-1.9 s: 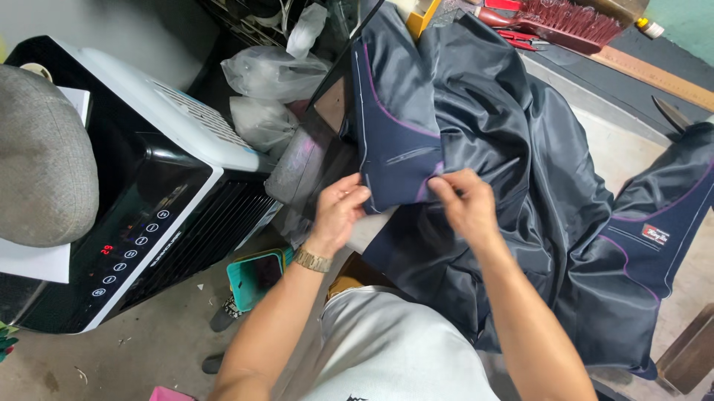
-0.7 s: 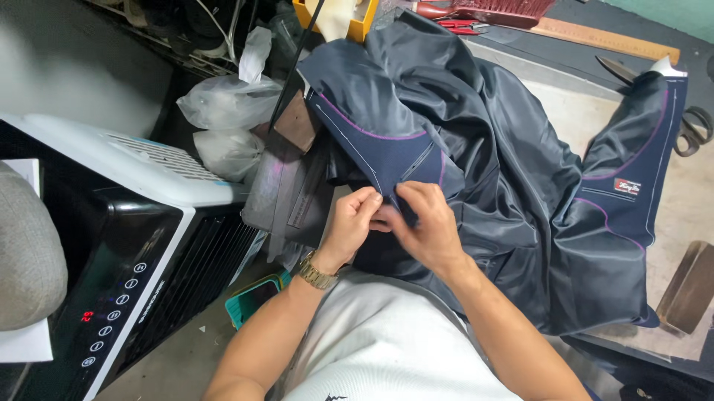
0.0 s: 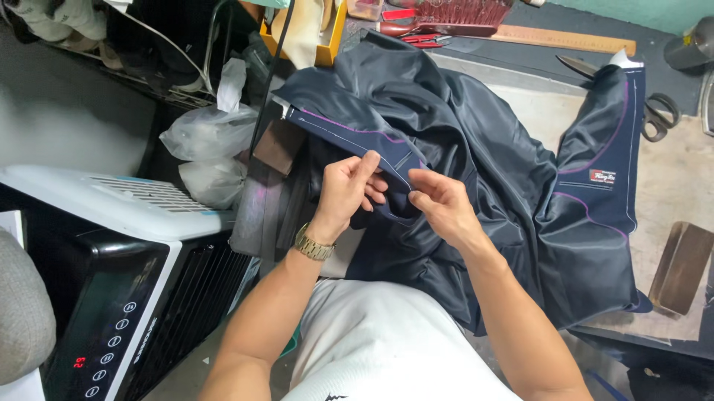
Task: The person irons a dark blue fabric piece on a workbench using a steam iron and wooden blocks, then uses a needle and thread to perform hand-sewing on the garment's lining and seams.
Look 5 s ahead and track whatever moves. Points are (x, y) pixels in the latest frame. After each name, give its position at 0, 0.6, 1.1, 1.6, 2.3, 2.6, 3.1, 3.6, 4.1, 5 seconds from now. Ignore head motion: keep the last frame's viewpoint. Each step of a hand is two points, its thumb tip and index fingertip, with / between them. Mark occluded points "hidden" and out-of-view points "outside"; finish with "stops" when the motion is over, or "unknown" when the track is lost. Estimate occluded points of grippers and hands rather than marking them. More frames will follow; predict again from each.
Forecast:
dark blue jacket with gray satin lining: (474, 184) (473, 189) (467, 192) (465, 192) (463, 188) (463, 186) (460, 183) (459, 184) (462, 180) (502, 200)
sewing needle with white thread: hidden hidden (360, 209) (359, 218) (349, 206) (347, 205) (345, 207) (339, 212) (336, 212) (385, 245)
left hand: (378, 156)/(382, 175) (350, 183)/(350, 191) (347, 195)/(349, 198) (346, 207)/(349, 211) (340, 206)/(348, 202) (335, 210)/(347, 204) (340, 209)/(346, 206) (330, 205)/(335, 213) (329, 203)/(336, 211) (380, 232)/(380, 247)
right hand: (406, 194)/(402, 171) (378, 215)/(381, 201) (367, 216)/(368, 206) (367, 219)/(374, 208) (352, 207)/(358, 199) (348, 208)/(350, 205) (350, 213)/(351, 210) (340, 177)/(332, 173) (344, 186)/(374, 129) (400, 277)/(390, 272)

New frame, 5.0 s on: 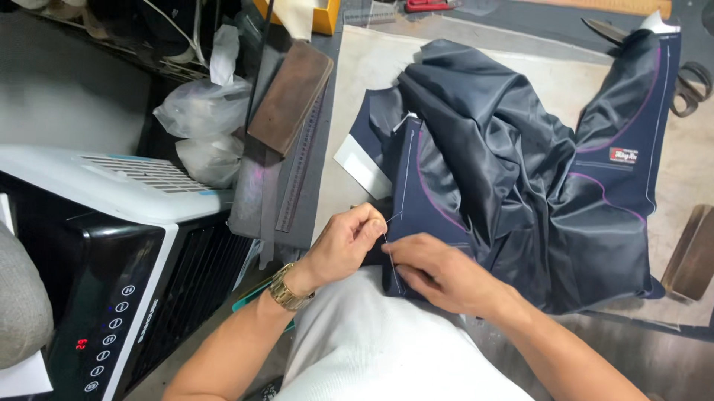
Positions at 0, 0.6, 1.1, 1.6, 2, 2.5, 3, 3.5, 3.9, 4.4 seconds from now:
dark blue jacket with gray satin lining: (513, 184) (517, 181) (509, 174) (516, 174) (505, 171) (505, 163) stops
sewing needle with white thread: (385, 232) (385, 244) (387, 256) (386, 251) (358, 228) (351, 214) (343, 209) stops
left hand: (380, 217)/(380, 234) (379, 234)/(378, 250) (379, 253)/(375, 266) (381, 235)/(382, 252) (348, 222)/(348, 237) (341, 208)/(342, 218) (329, 202)/(337, 201) (336, 211)/(342, 205) (335, 212)/(341, 208) (336, 215)/(341, 211)
right hand: (400, 265)/(390, 259) (391, 227)/(395, 219) (424, 259)/(419, 245) (397, 275)/(388, 263) (370, 242)/(364, 214) (346, 227)/(347, 195) (351, 217)/(353, 200) stops

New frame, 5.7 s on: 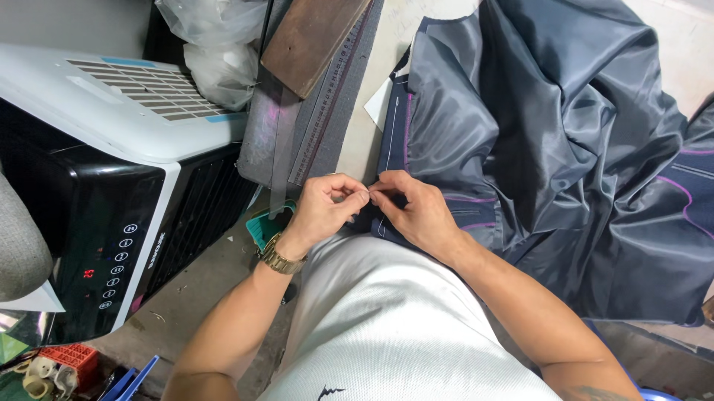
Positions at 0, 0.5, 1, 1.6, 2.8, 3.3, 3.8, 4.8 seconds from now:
sewing needle with white thread: (368, 190) (367, 191) (366, 192) (367, 193) (373, 200) (372, 200) (370, 203) (376, 209)
left hand: (366, 196)/(367, 193) (362, 195)/(364, 191) (357, 191)/(364, 185) (357, 191)/(361, 194) (365, 200)/(363, 210) (368, 202)/(364, 207) (359, 201)/(358, 207) (369, 214)/(369, 220)
right hand: (372, 197)/(376, 182) (373, 198)/(377, 184) (374, 198)/(376, 185) (374, 199)/(375, 184) (378, 207)/(378, 190) (378, 206)/(375, 192) (382, 211)/(382, 194) (378, 211)/(387, 203)

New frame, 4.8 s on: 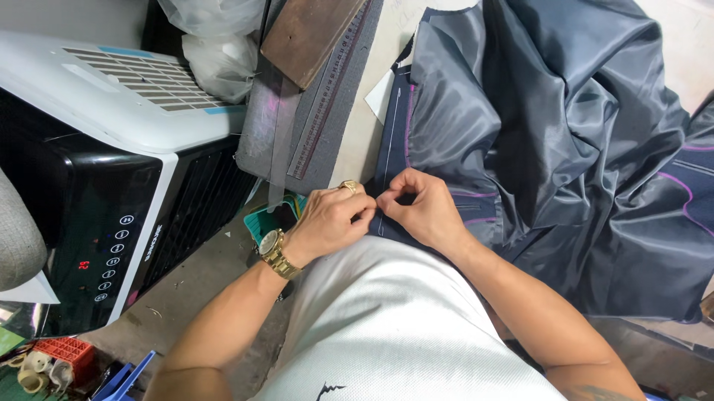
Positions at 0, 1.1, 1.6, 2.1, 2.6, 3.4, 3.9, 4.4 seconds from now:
left hand: (369, 207)/(368, 212) (364, 200)/(370, 196) (366, 201)/(372, 202) (367, 203)/(372, 206) (366, 203)/(370, 205) (366, 200)/(370, 198) (368, 200)/(370, 204) (367, 199)/(367, 206)

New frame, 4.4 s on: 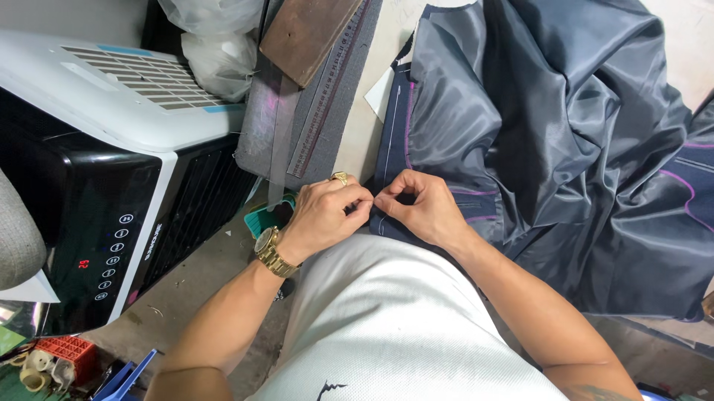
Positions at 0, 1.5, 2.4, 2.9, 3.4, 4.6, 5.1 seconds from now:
sewing needle with white thread: (374, 200) (368, 197) (368, 198) (365, 212) (365, 217) (370, 228) (373, 212)
left hand: (366, 198)/(366, 205) (360, 192)/(356, 205) (357, 191)/(348, 207) (358, 195)/(354, 209) (360, 199)/(360, 207) (369, 209)/(382, 210) (348, 196)/(363, 189)
right hand: (377, 203)/(387, 200) (373, 202)/(375, 192) (375, 208)/(380, 199) (372, 221)/(376, 215) (370, 228)/(373, 222) (372, 242)/(382, 246) (397, 159)/(385, 154)

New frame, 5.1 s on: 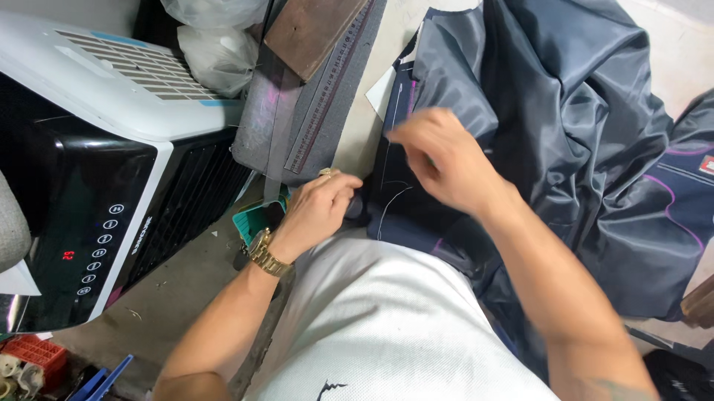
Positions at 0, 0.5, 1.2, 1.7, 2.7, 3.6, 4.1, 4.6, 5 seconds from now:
dark blue jacket with gray satin lining: (575, 154) (569, 173) (578, 155) (542, 138) (563, 140) (567, 167) (577, 164) (579, 167) (597, 175)
sewing needle with white thread: (390, 203) (390, 203) (390, 203) (390, 203) (359, 120) (380, 154) (400, 134) (412, 164) (441, 203)
left hand: (349, 191)/(364, 185) (389, 215)/(379, 178) (349, 171)/(331, 184) (373, 124)/(361, 104) (351, 136)/(355, 129) (362, 140)/(366, 152) (378, 128)/(376, 134) (397, 144)/(393, 155) (409, 179)/(406, 191)
right hand: (400, 153)/(389, 149) (461, 105)/(465, 95) (498, 7)/outside (393, 145)/(402, 122) (397, 127)/(406, 117) (387, 187)/(394, 181) (401, 168)/(404, 163) (388, 159)/(396, 133) (417, 201)/(421, 186)

